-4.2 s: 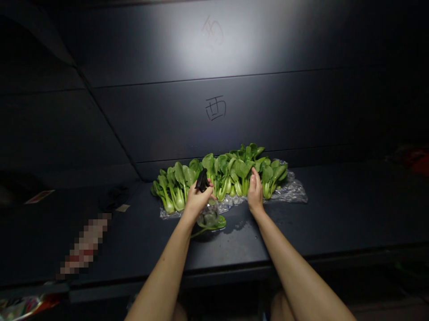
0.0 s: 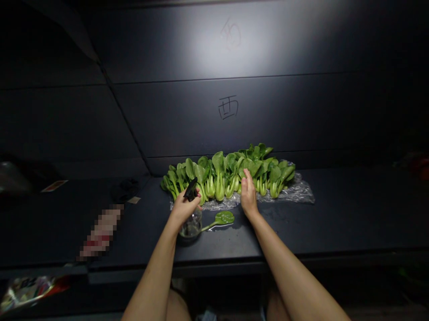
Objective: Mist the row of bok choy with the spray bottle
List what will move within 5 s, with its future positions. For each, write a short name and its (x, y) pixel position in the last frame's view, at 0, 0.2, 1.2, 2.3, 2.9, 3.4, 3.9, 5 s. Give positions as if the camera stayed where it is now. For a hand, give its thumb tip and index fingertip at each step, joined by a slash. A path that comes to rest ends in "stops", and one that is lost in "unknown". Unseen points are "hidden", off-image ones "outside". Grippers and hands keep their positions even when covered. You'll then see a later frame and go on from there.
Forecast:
clear spray bottle with black nozzle: (191, 217) (188, 217) (185, 224) (180, 214) (178, 207) (172, 211) (167, 216) (165, 220)
left hand: (202, 197)/(200, 191) (199, 196)/(196, 191) (199, 204)/(198, 199) (190, 194)/(188, 188) (184, 186)/(182, 182) (177, 190)/(176, 186) (172, 194)/(170, 191) (173, 200)/(170, 195)
right hand: (244, 179)/(242, 169) (242, 179)/(241, 169) (236, 179)/(234, 169) (228, 182)/(227, 172) stops

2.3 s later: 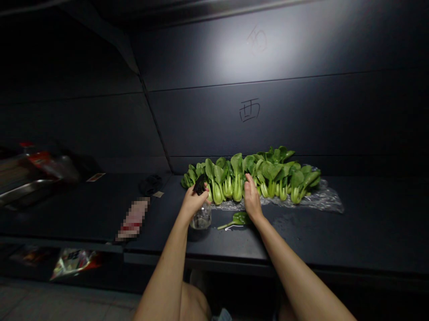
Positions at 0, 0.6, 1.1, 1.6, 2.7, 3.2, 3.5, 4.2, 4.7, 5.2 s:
clear spray bottle with black nozzle: (200, 210) (199, 203) (193, 206) (188, 210) (187, 214) (190, 213) (202, 215) (215, 209) (222, 208) (228, 204)
left hand: (211, 192)/(208, 186) (205, 184)/(203, 180) (199, 187)/(196, 183) (193, 191)/(191, 187) (194, 196)/(192, 192) (196, 194)/(193, 190) (211, 194)/(209, 189) (224, 192)/(222, 187) (230, 190)/(228, 185) (236, 188)/(235, 182)

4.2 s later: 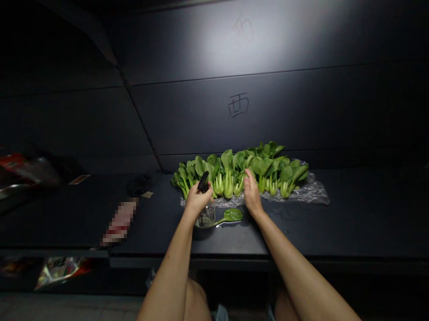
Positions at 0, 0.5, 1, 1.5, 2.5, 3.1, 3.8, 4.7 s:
clear spray bottle with black nozzle: (205, 208) (212, 206) (219, 202) (223, 199) (230, 201) (234, 200) (237, 199) (242, 193)
left hand: (214, 189)/(212, 185) (221, 187)/(219, 183) (227, 186)/(225, 179) (231, 181)/(229, 176) (238, 183)/(236, 179) (242, 184)/(240, 179) (246, 182)/(244, 177) (251, 176)/(249, 172)
right hand: (246, 178)/(244, 169) (250, 177)/(247, 168) (252, 177)/(249, 168) (257, 176)/(254, 168) (275, 178)/(272, 171) (279, 179)/(278, 173) (278, 179)/(277, 173) (282, 178)/(282, 173)

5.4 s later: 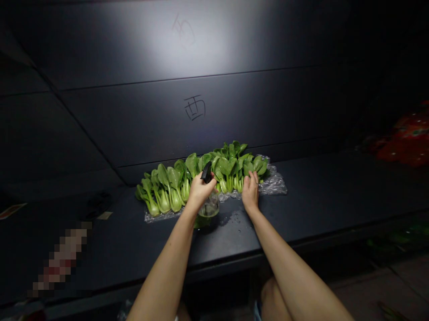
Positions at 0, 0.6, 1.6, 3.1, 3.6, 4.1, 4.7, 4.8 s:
clear spray bottle with black nozzle: (208, 199) (210, 203) (215, 210) (224, 211) (227, 209) (230, 206) (229, 199) (229, 198)
left hand: (217, 180)/(215, 176) (219, 186)/(218, 181) (226, 193)/(226, 187) (235, 196)/(235, 191) unknown
right hand: (247, 177)/(248, 171) (248, 177)/(248, 171) (250, 176)/(249, 170) (264, 177)/(258, 173) stops

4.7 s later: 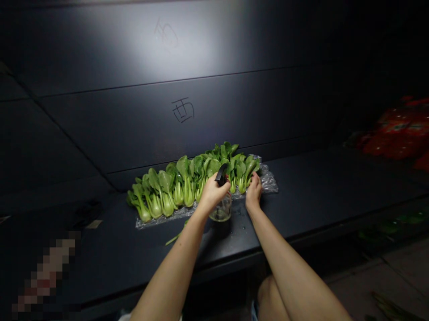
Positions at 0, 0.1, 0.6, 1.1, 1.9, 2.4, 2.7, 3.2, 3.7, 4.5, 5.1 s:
clear spray bottle with black nozzle: (221, 201) (220, 200) (216, 197) (210, 198) (199, 202) (190, 205) (188, 206) (183, 210) (179, 213) (170, 210) (167, 219)
left hand: (229, 184)/(229, 178) (228, 184)/(228, 178) (224, 181)/(223, 175) (219, 180)/(216, 174) (207, 182)/(203, 177) (197, 185)/(195, 180) (195, 187)/(192, 182) (190, 191)/(187, 187) (185, 194)/(182, 191) (172, 191)/(169, 185) (170, 197)/(168, 193)
right hand: (256, 176)/(252, 171) (256, 176)/(252, 171) (255, 175)/(251, 171) (253, 175)/(250, 170) (240, 176)/(241, 167) (234, 177)/(233, 168) (232, 178)/(232, 169) (229, 179)/(229, 171) (228, 179)/(228, 171) (224, 181)/(224, 172) (221, 181)/(221, 174)

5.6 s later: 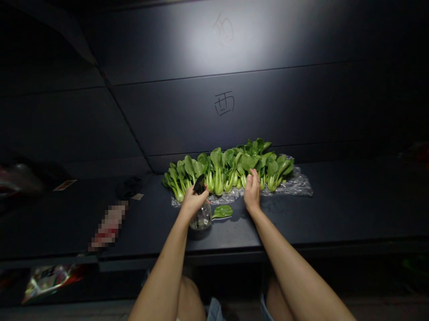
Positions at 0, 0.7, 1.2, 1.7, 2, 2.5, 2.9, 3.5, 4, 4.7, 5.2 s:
clear spray bottle with black nozzle: (200, 210) (215, 212) (217, 208) (209, 208) (206, 208) (201, 208) (197, 208) (192, 207) (186, 207) (177, 209) (177, 209)
left hand: (211, 191)/(208, 187) (226, 194)/(225, 189) (227, 190)/(223, 185) (218, 188)/(214, 183) (214, 188)/(210, 183) (206, 188)/(204, 183) (202, 188)/(199, 182) (195, 187)/(193, 183) (187, 188)/(185, 184) (179, 190)/(176, 187) (179, 192)/(177, 188)
right hand: (250, 176)/(248, 169) (252, 176)/(251, 170) (253, 175)/(252, 169) (249, 175)/(248, 169) (246, 176)/(246, 170) (242, 177)/(245, 170) (239, 178)/(242, 169) (232, 180)/(235, 170) (226, 181)/(229, 170) (221, 183)/(224, 172) (220, 183)/(224, 173)

